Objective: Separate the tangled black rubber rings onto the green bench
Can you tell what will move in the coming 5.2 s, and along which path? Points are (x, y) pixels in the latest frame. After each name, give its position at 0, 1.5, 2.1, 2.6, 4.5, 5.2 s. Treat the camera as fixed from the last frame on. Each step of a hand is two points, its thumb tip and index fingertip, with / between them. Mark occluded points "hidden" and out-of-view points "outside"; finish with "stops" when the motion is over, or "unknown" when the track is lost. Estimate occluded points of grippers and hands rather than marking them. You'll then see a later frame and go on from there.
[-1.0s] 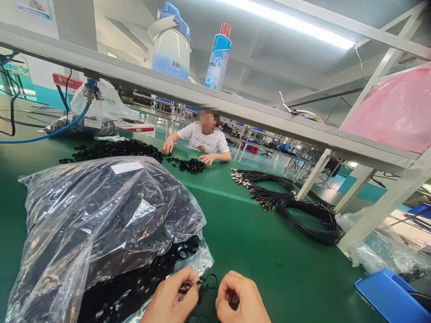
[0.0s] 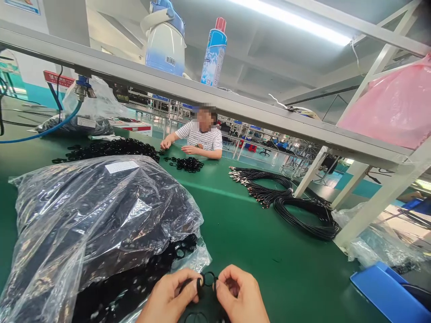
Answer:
clump of black rubber rings: (199, 288) (207, 288) (215, 285) (203, 277) hidden hidden
clump of black rubber rings: hidden hidden hidden hidden (208, 250) (216, 283)
left hand: (203, 279)/(203, 294) (206, 280)/(198, 298) (207, 285)/(198, 305) (205, 270)/(205, 283) unknown
right hand: (217, 282)/(219, 291) (211, 296)/(214, 293) (227, 279)/(226, 284) (231, 283)/(232, 286) (206, 248)/(205, 244) (216, 282)/(211, 275)

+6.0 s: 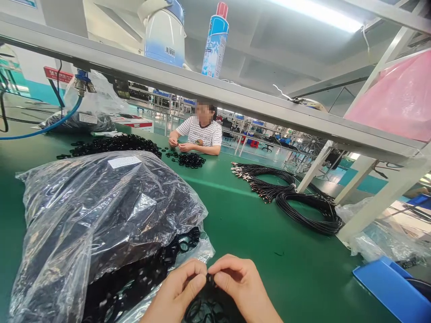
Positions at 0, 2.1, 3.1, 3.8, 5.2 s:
clump of black rubber rings: hidden (196, 236) (206, 276) (196, 287) (210, 281)
left hand: (209, 271)/(206, 289) (220, 311)/(229, 318) (212, 271)/(209, 276) (197, 262)/(211, 253) (215, 278)/(207, 280)
right hand: (212, 276)/(208, 275) (202, 237)/(199, 233) (213, 273)/(209, 269) (218, 276)/(209, 276) (212, 287)/(216, 273)

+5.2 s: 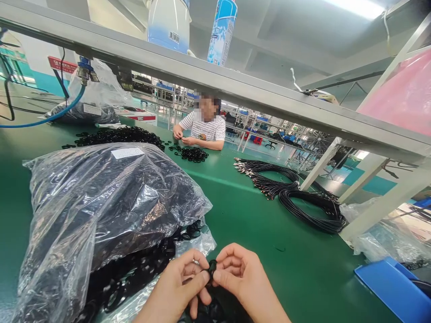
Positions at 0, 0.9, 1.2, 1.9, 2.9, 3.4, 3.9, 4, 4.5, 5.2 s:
clump of black rubber rings: (211, 272) (211, 272) (197, 259) (208, 275) (202, 288) (199, 265) (210, 262) (211, 262) (200, 276) (208, 277)
left hand: (216, 270)/(208, 271) (211, 269)/(211, 277) (202, 252)/(200, 262) (205, 283)/(210, 290) (196, 293)/(198, 295) (201, 251)/(209, 255) (207, 261)/(213, 255) (211, 267)/(213, 261) (200, 271)/(198, 281) (209, 273)/(208, 299)
right hand: (213, 278)/(217, 265) (213, 267)/(218, 261) (223, 258)/(227, 254) (213, 274)/(211, 268) (218, 282)/(210, 280) (221, 258)/(220, 268) (214, 273)/(214, 277) (216, 268)/(215, 274) (241, 249)/(242, 255) (213, 274)/(211, 285)

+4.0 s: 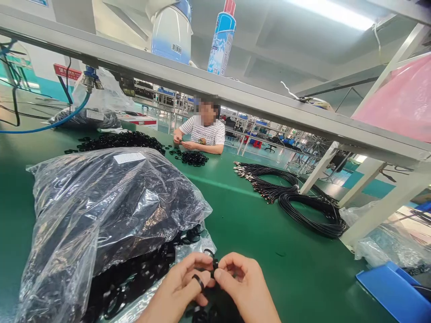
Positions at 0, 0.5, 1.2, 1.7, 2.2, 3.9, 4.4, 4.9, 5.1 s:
clump of black rubber rings: (212, 266) (201, 281) (209, 282) hidden hidden hidden hidden hidden hidden
clump of black rubber rings: hidden hidden hidden (189, 233) (211, 227) (213, 268) (220, 272) (212, 272) (209, 272)
left hand: (211, 271)/(214, 265) (201, 276)/(198, 286) (210, 278)/(209, 305) unknown
right hand: (217, 273)/(216, 279) (241, 253)/(243, 260) (213, 279)/(212, 290) (196, 237)/(185, 232) (211, 230)/(208, 224) (220, 264)/(218, 262) (219, 267)/(218, 265) (225, 274)/(217, 274) (215, 275)/(210, 267)

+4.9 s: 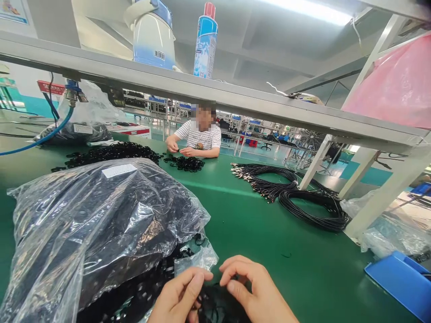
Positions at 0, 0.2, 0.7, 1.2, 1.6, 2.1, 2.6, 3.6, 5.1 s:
right hand: (229, 287)/(221, 288) (218, 289)/(212, 281) (228, 276)/(221, 272) (239, 276)/(229, 280) (222, 290)/(214, 287) (222, 278)/(221, 283) (220, 280)/(221, 282) (207, 259)/(197, 249) (202, 234)/(197, 229)

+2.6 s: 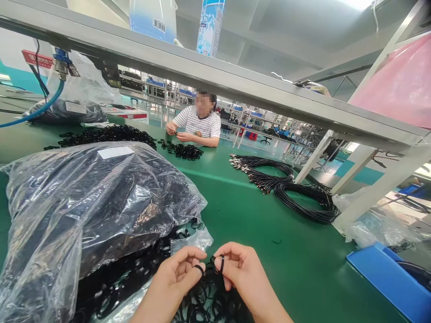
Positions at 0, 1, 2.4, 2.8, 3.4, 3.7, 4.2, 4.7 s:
clump of black rubber rings: hidden hidden (196, 213) (208, 257) (208, 267) (207, 263) (204, 268) (211, 267)
right hand: (213, 260)/(214, 261) (201, 241)/(193, 232) (197, 219)/(193, 214) (210, 263)/(203, 257) (210, 278)/(209, 253) (215, 265)/(211, 254) (212, 266)/(208, 262) (217, 260)/(212, 262)

